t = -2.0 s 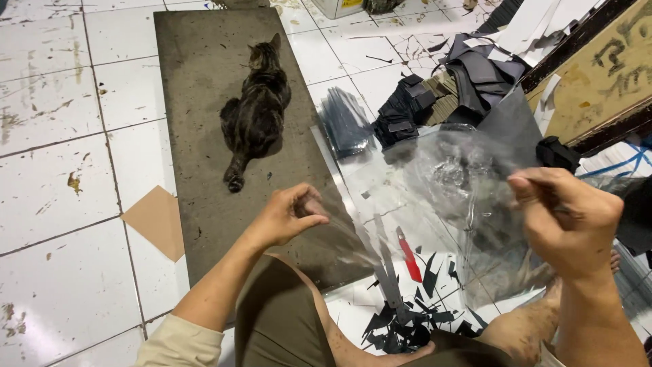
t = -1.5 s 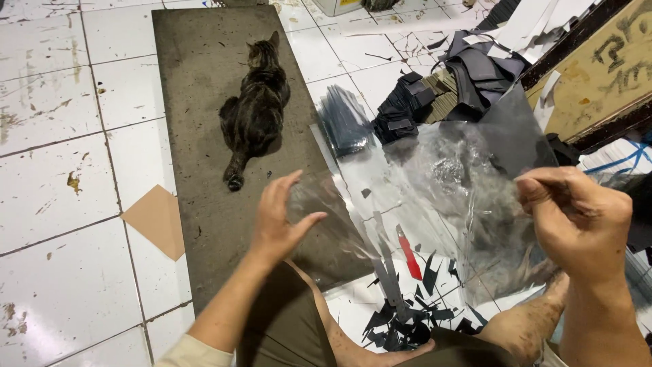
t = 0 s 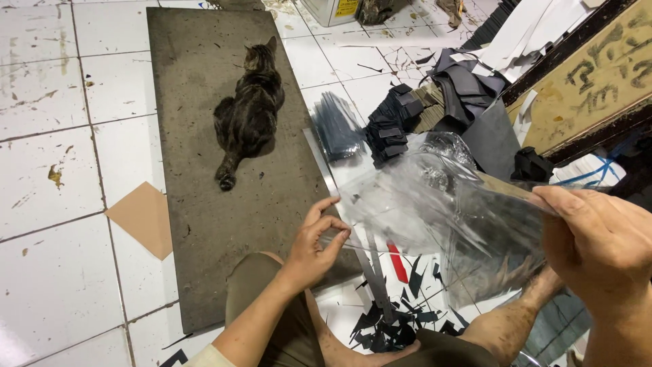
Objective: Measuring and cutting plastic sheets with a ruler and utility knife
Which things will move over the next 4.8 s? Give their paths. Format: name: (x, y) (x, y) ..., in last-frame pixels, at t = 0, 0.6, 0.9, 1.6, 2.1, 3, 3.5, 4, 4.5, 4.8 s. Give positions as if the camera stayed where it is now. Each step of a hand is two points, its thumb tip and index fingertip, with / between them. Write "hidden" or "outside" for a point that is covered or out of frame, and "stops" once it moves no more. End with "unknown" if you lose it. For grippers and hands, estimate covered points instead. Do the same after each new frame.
clear plastic sheet: (433, 209) (448, 247) (424, 230) (406, 238) (419, 225) (424, 212) (424, 224) (381, 281) (380, 257) (375, 258)
left hand: (347, 237)/(346, 236) (386, 335)/(384, 312) (330, 262)/(335, 230) (375, 242)/(370, 230) (356, 246)/(343, 205) (357, 247)/(347, 243) (361, 284)/(362, 282) (376, 210)/(374, 214) (337, 192)/(337, 203) (333, 194)/(330, 203)
right hand: (556, 200)/(545, 189) (532, 160)/(540, 166) (532, 197)/(522, 182) (469, 202)/(475, 205) (508, 195)/(506, 184) (495, 181)/(500, 185) (499, 209)/(498, 195) (429, 235)/(428, 246) (445, 243)/(443, 235) (438, 241)/(443, 235)

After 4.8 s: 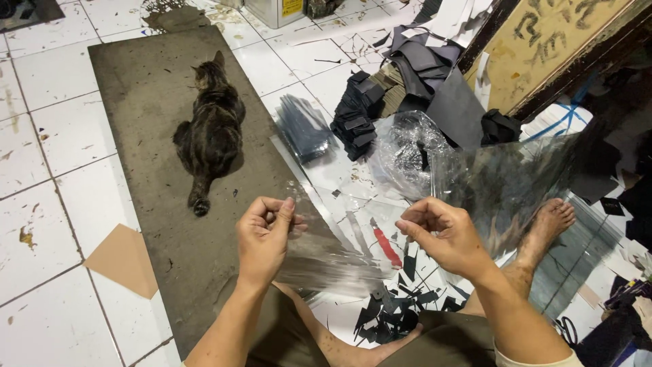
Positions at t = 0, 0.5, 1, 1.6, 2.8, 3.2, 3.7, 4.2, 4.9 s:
clear plastic sheet: (341, 255) (362, 246) (352, 265) (254, 240) (237, 258) (236, 256) (235, 258) (236, 263) (234, 266)
left hand: (290, 201)/(291, 210) (327, 265)/(327, 257) (289, 270)/(290, 259) (192, 215)/(176, 208) (194, 270)/(168, 273) (185, 265)/(175, 270) (178, 264)/(168, 268) (194, 280)/(172, 277) (187, 279)/(175, 279)
right hand: (399, 227)/(403, 220) (401, 205)/(402, 207) (433, 184)/(436, 184) (312, 224)/(317, 220) (276, 249)/(270, 235) (276, 250)/(270, 236) (262, 257)/(265, 239) (258, 263)/(263, 242) (258, 262)/(256, 247)

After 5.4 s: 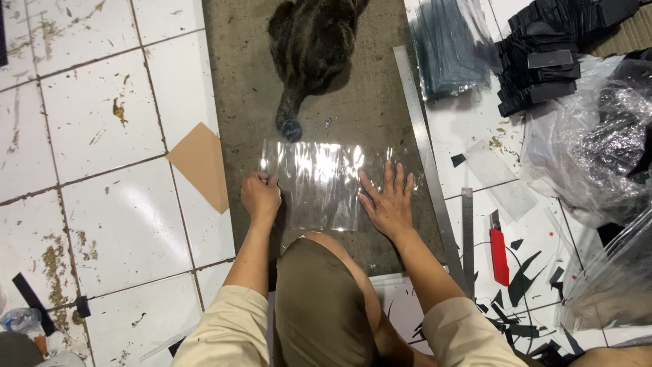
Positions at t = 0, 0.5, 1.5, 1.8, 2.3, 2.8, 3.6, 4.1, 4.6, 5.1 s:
left hand: (276, 182)/(267, 183) (276, 190)/(269, 190) (329, 187)/(327, 185) (265, 180)/(263, 178) (268, 185)/(266, 186) (301, 197)/(296, 202) (272, 188)/(273, 191) (275, 189)/(276, 190) (288, 186)/(288, 189) (278, 188)/(264, 184)
right hand: (360, 198)/(359, 177) (360, 199)/(360, 178) (370, 191)/(372, 167) (359, 196)/(363, 170) (356, 199)/(361, 171) (363, 193)/(366, 169) stops

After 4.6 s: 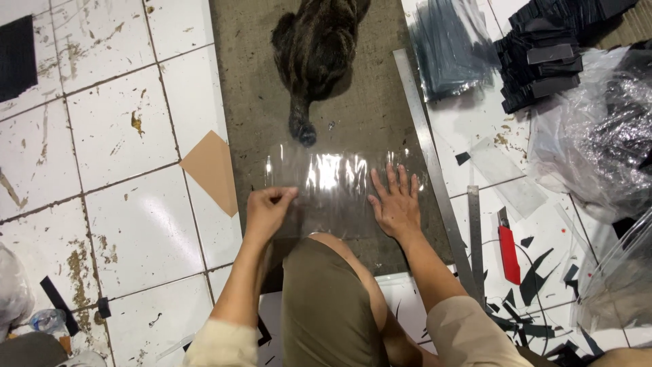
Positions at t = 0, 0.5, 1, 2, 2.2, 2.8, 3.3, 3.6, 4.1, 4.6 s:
left hand: (293, 191)/(294, 194) (286, 194)/(273, 190) (281, 191)/(269, 183) (279, 188)/(275, 193) (282, 189)/(277, 193) (282, 190)/(270, 188) (280, 189)/(272, 187) (286, 187)/(284, 189) (303, 192)/(288, 183) (365, 219)/(369, 173)
right hand: (369, 195)/(372, 172) (369, 195)/(373, 170) (367, 196)/(373, 171) (368, 197)/(373, 172) (368, 197)/(374, 172) (368, 197)/(374, 172) (370, 197)/(375, 172) (371, 197)/(377, 172) (368, 200)/(374, 174) (382, 202)/(384, 175)

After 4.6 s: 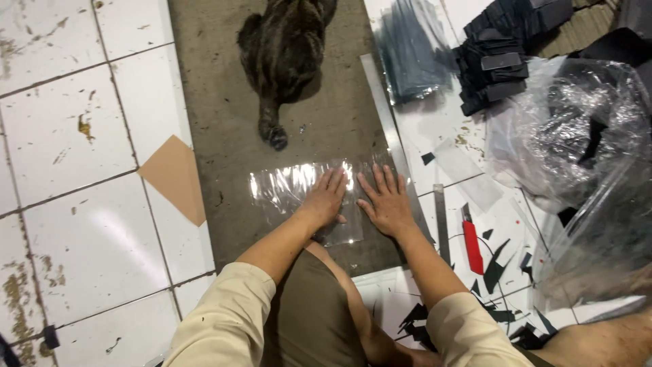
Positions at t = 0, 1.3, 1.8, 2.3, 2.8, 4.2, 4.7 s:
clear plastic sheet: (326, 202) (324, 202) (314, 202) (315, 205) (314, 209) stops
long steel ruler: (403, 173) (356, 177) (351, 185) (350, 184) (353, 195) (350, 188) (350, 191)
short steel ruler: (443, 234) (443, 234) (438, 237) (451, 240) (441, 230) (440, 219) (427, 163)
left hand: (342, 222)/(344, 178) (349, 226)/(346, 173) (360, 242)/(352, 175) (359, 250)/(359, 180) (360, 250)/(356, 180) (358, 253)/(347, 181) (357, 255)/(347, 182)
right hand: (358, 204)/(358, 179) (367, 278)/(378, 256) (427, 258)/(446, 247) (469, 248)/(472, 256) (429, 224)/(443, 227) (428, 213)/(441, 219) (413, 159)/(427, 163)

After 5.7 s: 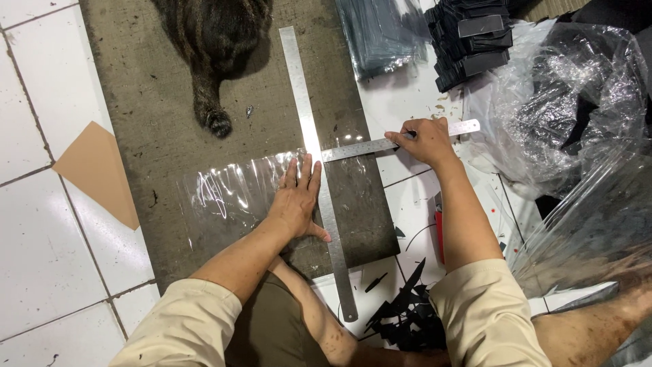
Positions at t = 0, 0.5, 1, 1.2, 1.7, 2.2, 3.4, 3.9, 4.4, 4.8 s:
short steel ruler: (400, 141) (401, 142) (404, 141) (412, 162) (417, 212) (412, 210) (426, 214) (416, 218) stops
right hand: (387, 136)/(403, 143) (386, 136)/(403, 142) (389, 137)/(404, 141) (400, 155)/(413, 164) (402, 208)/(417, 208) (399, 206)/(414, 208) (412, 208)/(425, 216) (402, 213)/(416, 215) stops

